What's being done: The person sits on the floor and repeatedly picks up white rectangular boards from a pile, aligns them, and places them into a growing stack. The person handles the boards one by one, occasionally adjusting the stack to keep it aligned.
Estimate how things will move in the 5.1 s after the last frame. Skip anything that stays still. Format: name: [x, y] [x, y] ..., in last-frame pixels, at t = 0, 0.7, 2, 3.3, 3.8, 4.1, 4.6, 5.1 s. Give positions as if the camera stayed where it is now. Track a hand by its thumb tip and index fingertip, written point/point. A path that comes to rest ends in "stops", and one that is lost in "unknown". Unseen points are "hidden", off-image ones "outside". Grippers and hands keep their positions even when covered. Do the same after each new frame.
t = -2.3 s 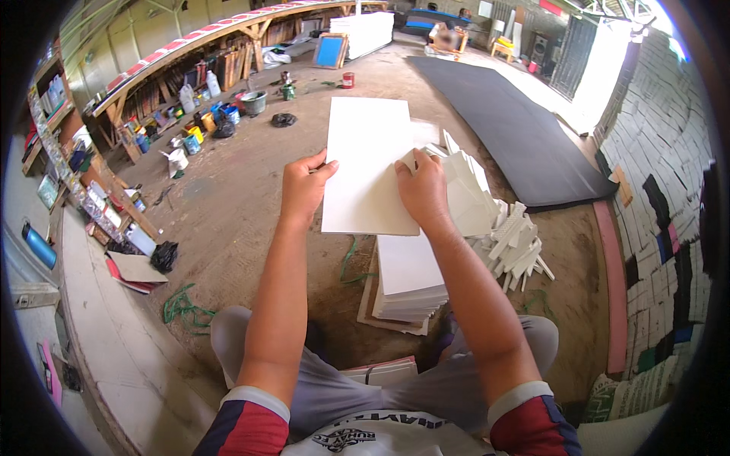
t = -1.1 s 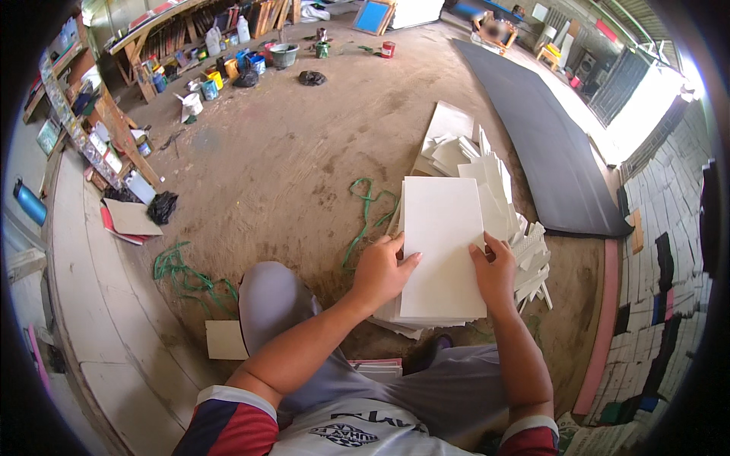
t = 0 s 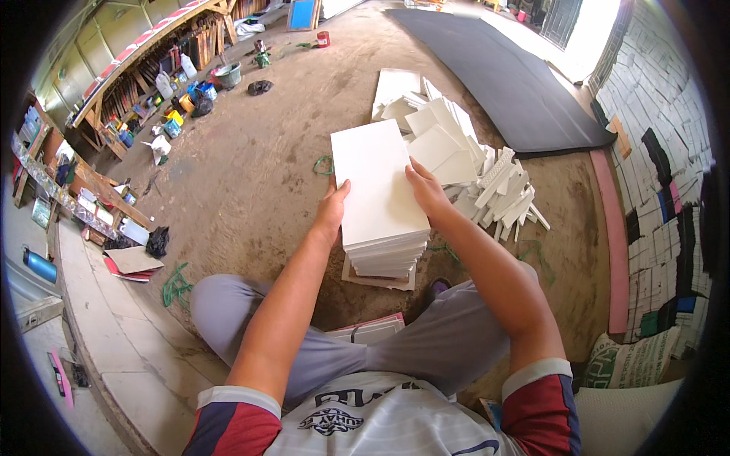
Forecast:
left hand: [349, 180]/[348, 175] [343, 180]/[340, 171] [325, 173]/[355, 175] [366, 175]/[358, 182] [376, 176]/[363, 178] [374, 173]/[362, 175] [328, 152]/[339, 154] [327, 169]/[361, 170]
right hand: [406, 167]/[405, 161] [399, 167]/[397, 160] [444, 196]/[430, 200] [421, 184]/[415, 197] [415, 174]/[399, 180] [426, 163]/[408, 170] [425, 160]/[412, 170] [420, 182]/[418, 169]

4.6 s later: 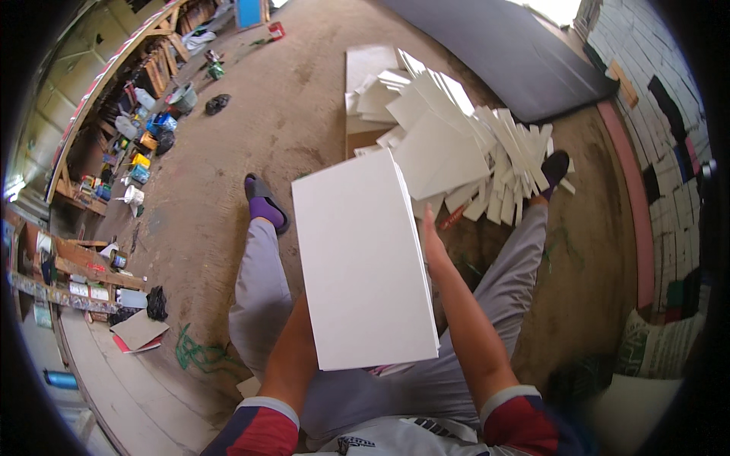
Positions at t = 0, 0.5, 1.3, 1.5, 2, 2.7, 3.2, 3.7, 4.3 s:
green plastic string: [291, 192] [291, 192] [291, 192] [291, 192] [291, 192] [292, 204] [291, 214] [292, 244] [279, 300]
left hand: [288, 232]/[307, 214] [287, 293]/[337, 266] [355, 250]/[354, 240] [363, 253]/[359, 244] [363, 261]/[359, 252] [361, 272]/[359, 263] [361, 277]/[359, 267] [355, 285]/[353, 274] [332, 301]/[333, 283]
right hand: [429, 207]/[412, 212] [430, 318]/[423, 255] [428, 263]/[429, 238] [422, 258]/[420, 244] [422, 267]/[422, 263] [421, 267]/[416, 263] [429, 268]/[431, 269] [442, 269]/[443, 269] [455, 280]/[457, 278]

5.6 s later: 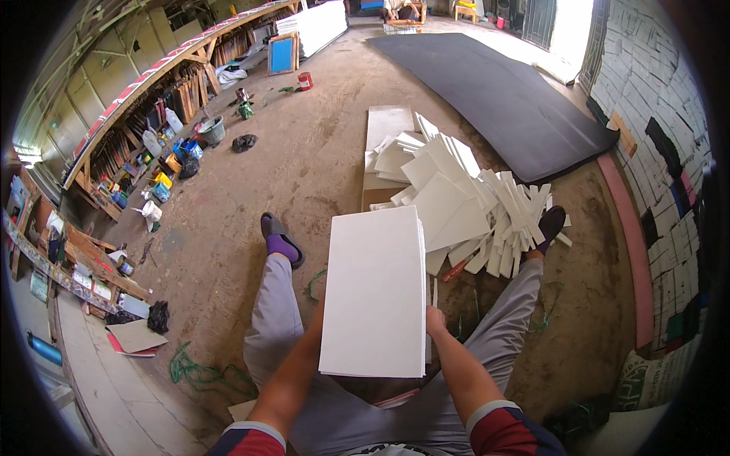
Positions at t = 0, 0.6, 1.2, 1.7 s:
left hand: [353, 303]/[353, 297] [366, 314]/[365, 309] [316, 314]/[315, 312] [308, 308]/[301, 300]
right hand: [421, 313]/[424, 315] [427, 308]/[430, 311] [460, 318]/[464, 317] [468, 309]/[476, 307]

